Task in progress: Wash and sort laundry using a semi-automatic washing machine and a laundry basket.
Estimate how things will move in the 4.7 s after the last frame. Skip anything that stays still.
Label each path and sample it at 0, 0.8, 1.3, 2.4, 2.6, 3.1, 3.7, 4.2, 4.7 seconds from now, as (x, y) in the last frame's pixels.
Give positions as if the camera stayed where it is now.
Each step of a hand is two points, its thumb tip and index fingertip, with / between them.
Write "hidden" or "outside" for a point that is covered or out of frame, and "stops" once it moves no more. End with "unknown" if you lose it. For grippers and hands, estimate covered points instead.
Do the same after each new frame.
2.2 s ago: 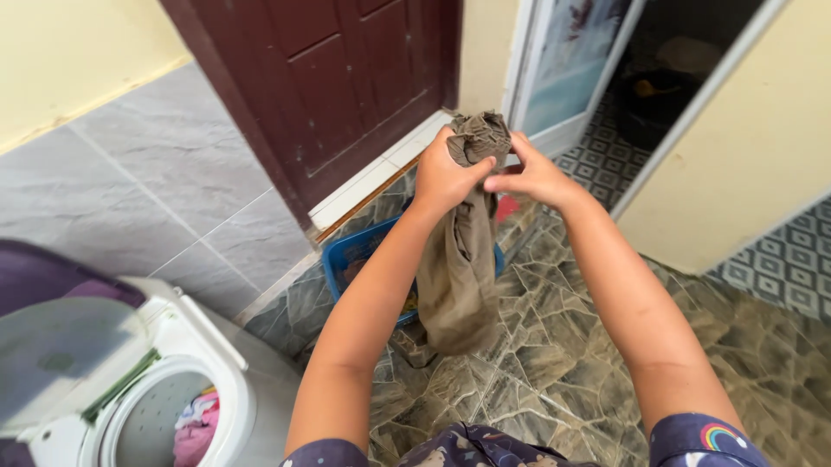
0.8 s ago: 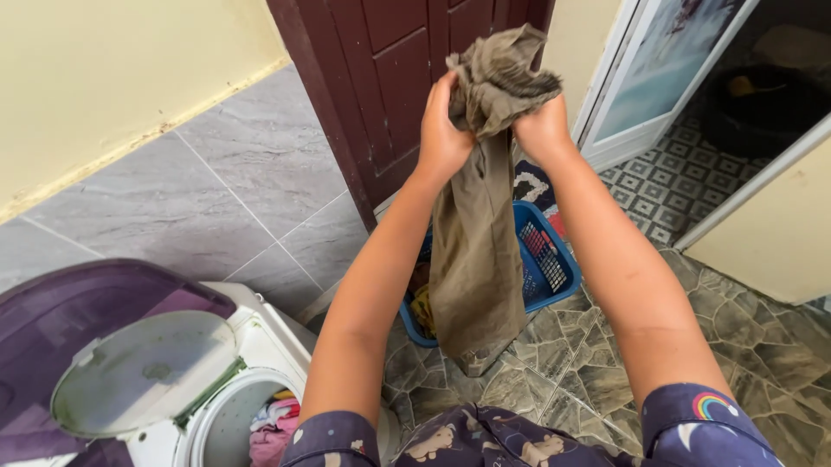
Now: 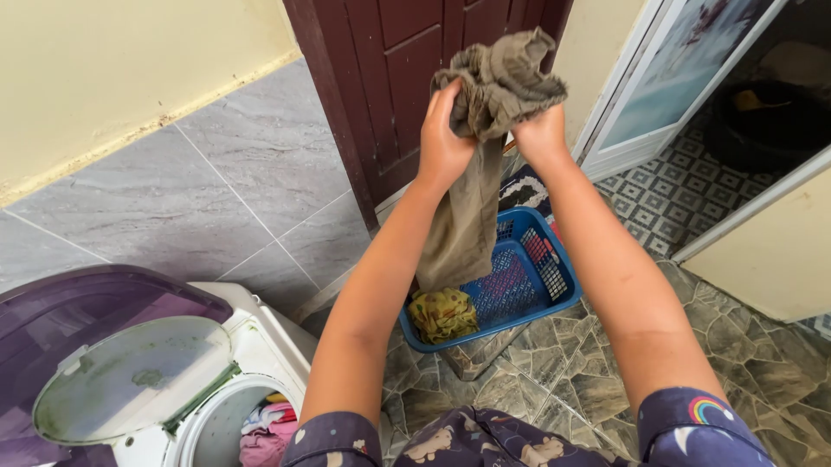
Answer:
khaki brown trousers: (475, 156) (454, 243) (443, 261) (445, 299) (453, 302) (457, 305) stops
left hand: (480, 127)/(462, 78) (454, 224)/(436, 199) (425, 247)/(424, 212) (425, 334)/(432, 302) (426, 337)/(433, 312) (430, 333)/(433, 317) (423, 301)/(415, 277) (384, 290)/(354, 250) (148, 437)/(73, 414)
right hand: (495, 101)/(500, 74) (468, 220)/(462, 202) (447, 256)/(441, 220) (444, 342)/(447, 319) (445, 343)/(449, 327) (447, 348)/(444, 334) (442, 322)/(444, 300) (398, 283)/(392, 243) (245, 356)/(218, 303)

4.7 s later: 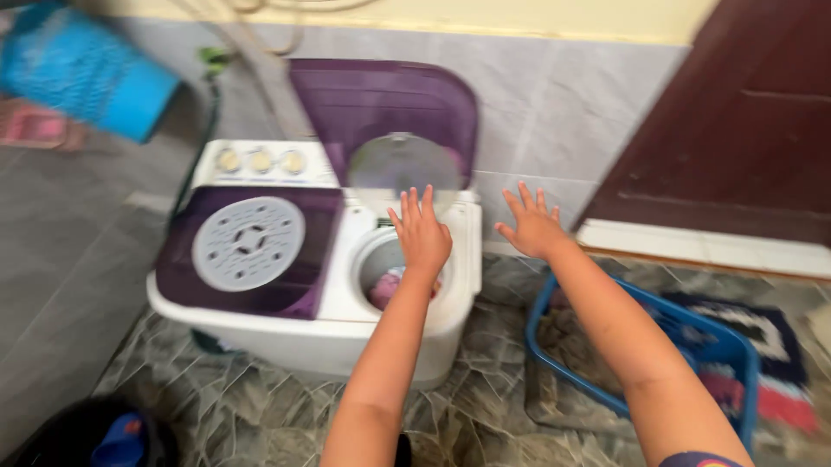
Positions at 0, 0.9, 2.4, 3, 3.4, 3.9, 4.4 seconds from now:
red and pink cartoon-print cloth: (390, 288) (390, 288) (382, 285) (399, 264) (435, 276) (514, 278) (643, 305)
left hand: (435, 222)/(426, 184) (340, 252)/(334, 225) (347, 254)/(341, 231) (391, 254)/(387, 227) (446, 264)/(450, 240) (531, 266)/(529, 242) (644, 272)/(641, 261)
right hand: (496, 227)/(504, 189) (393, 279)/(394, 250) (381, 259)/(391, 260) (399, 222)/(413, 223) (465, 235)/(480, 239) (605, 238)/(617, 251) (814, 260)/(823, 274)

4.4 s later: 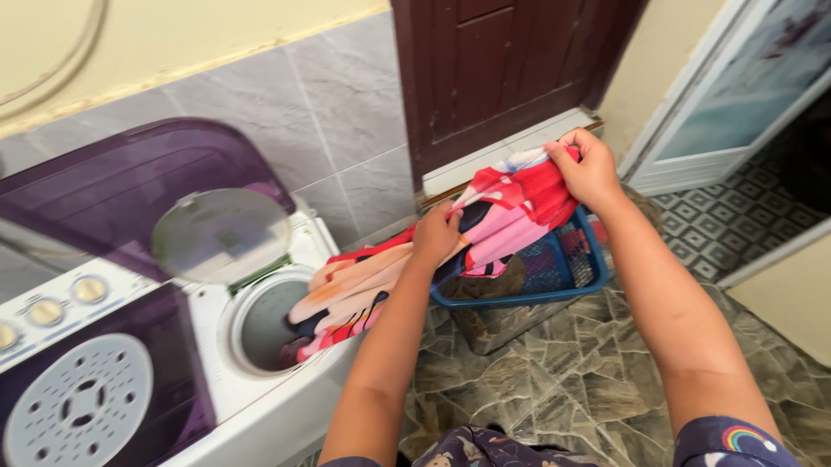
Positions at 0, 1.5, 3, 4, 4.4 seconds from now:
red and pink cartoon-print cloth: (467, 240) (639, 245) (589, 223) (499, 217) (486, 196)
left hand: (461, 211)/(456, 203) (627, 176)/(627, 175) (562, 153)/(562, 141) (512, 124)/(515, 117) (502, 126)/(500, 116)
right hand: (548, 145)/(558, 152) (756, 186)/(778, 190) (700, 143)/(699, 128) (520, 138)/(514, 136) (518, 123)/(513, 112)

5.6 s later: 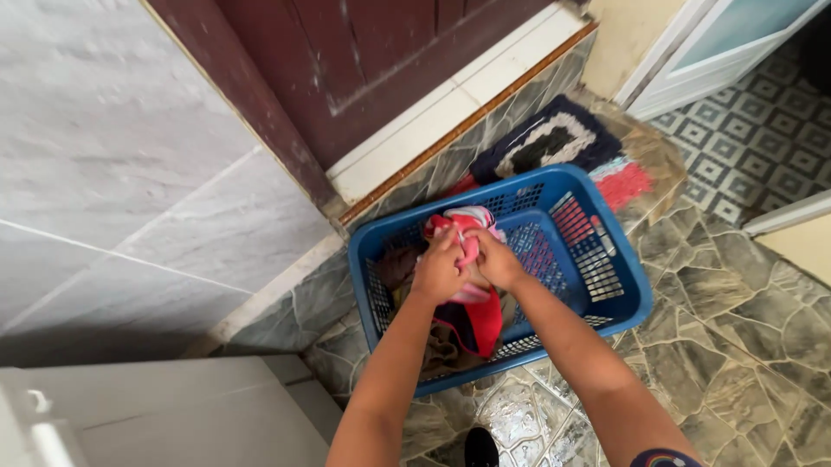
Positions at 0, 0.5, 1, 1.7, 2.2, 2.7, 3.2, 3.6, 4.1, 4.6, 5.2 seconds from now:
left hand: (464, 267)/(457, 260) (442, 293)/(439, 284) (445, 297)/(438, 283) (417, 266)/(407, 237) unknown
right hand: (466, 259)/(465, 230) (451, 293)/(444, 259) (452, 291)/(447, 261) (445, 290)/(424, 218) unknown

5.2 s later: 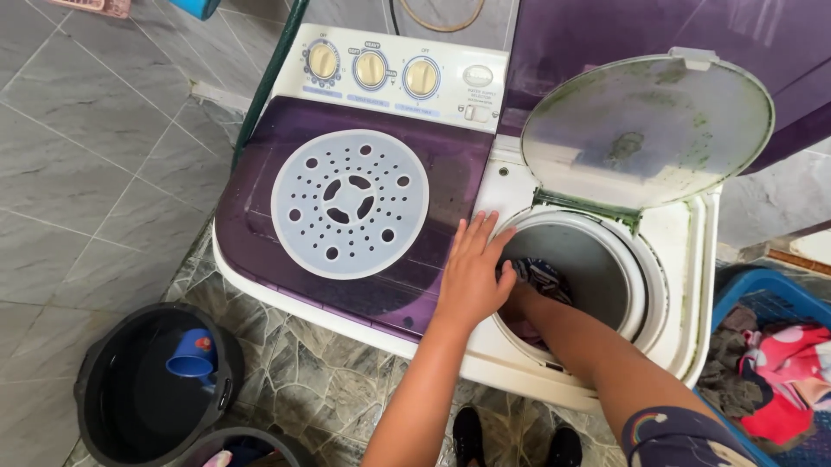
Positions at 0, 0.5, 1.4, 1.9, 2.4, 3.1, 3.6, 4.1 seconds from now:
pink shirt with purple trim: (526, 330) (522, 329) (521, 312) (554, 299) (660, 318) outside outside outside
left hand: (507, 263)/(512, 230) (507, 267)/(513, 237) (513, 272)/(517, 242) (519, 292)/(523, 260) (601, 294)/(610, 250) (750, 332)/(732, 271) outside unknown
right hand: (445, 268)/(428, 234) (565, 273)/(567, 247) (511, 289)/(522, 285) (587, 277)/(602, 285) outside unknown

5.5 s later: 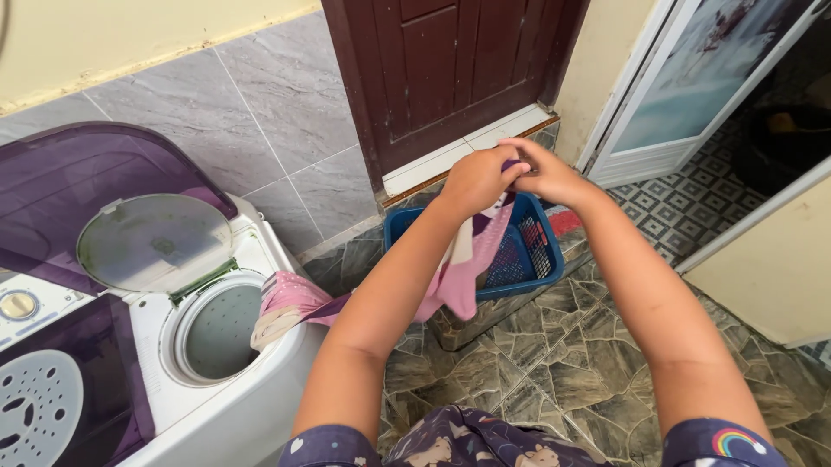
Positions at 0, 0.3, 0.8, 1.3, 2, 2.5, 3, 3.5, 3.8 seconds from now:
pink shirt with purple trim: (457, 266) (446, 280) (483, 223) (455, 249) (486, 262) (432, 251) (349, 246) (382, 256) (359, 316)
left hand: (529, 169)/(511, 172) (496, 172)/(476, 158) (444, 201)/(433, 185) (510, 175)/(512, 164) (454, 194)/(449, 183) (341, 190)/(350, 178) (256, 196)/(254, 188) (240, 216)/(253, 215) (171, 321)/(187, 309)
right hand: (511, 184)/(499, 144) (482, 186)/(473, 174) (612, 94)/(614, 93) (514, 192)/(501, 156) (605, 144)/(601, 143) (534, 155)/(537, 156) (435, 169)/(439, 165) (413, 162)/(415, 166) (363, 199)/(360, 198)

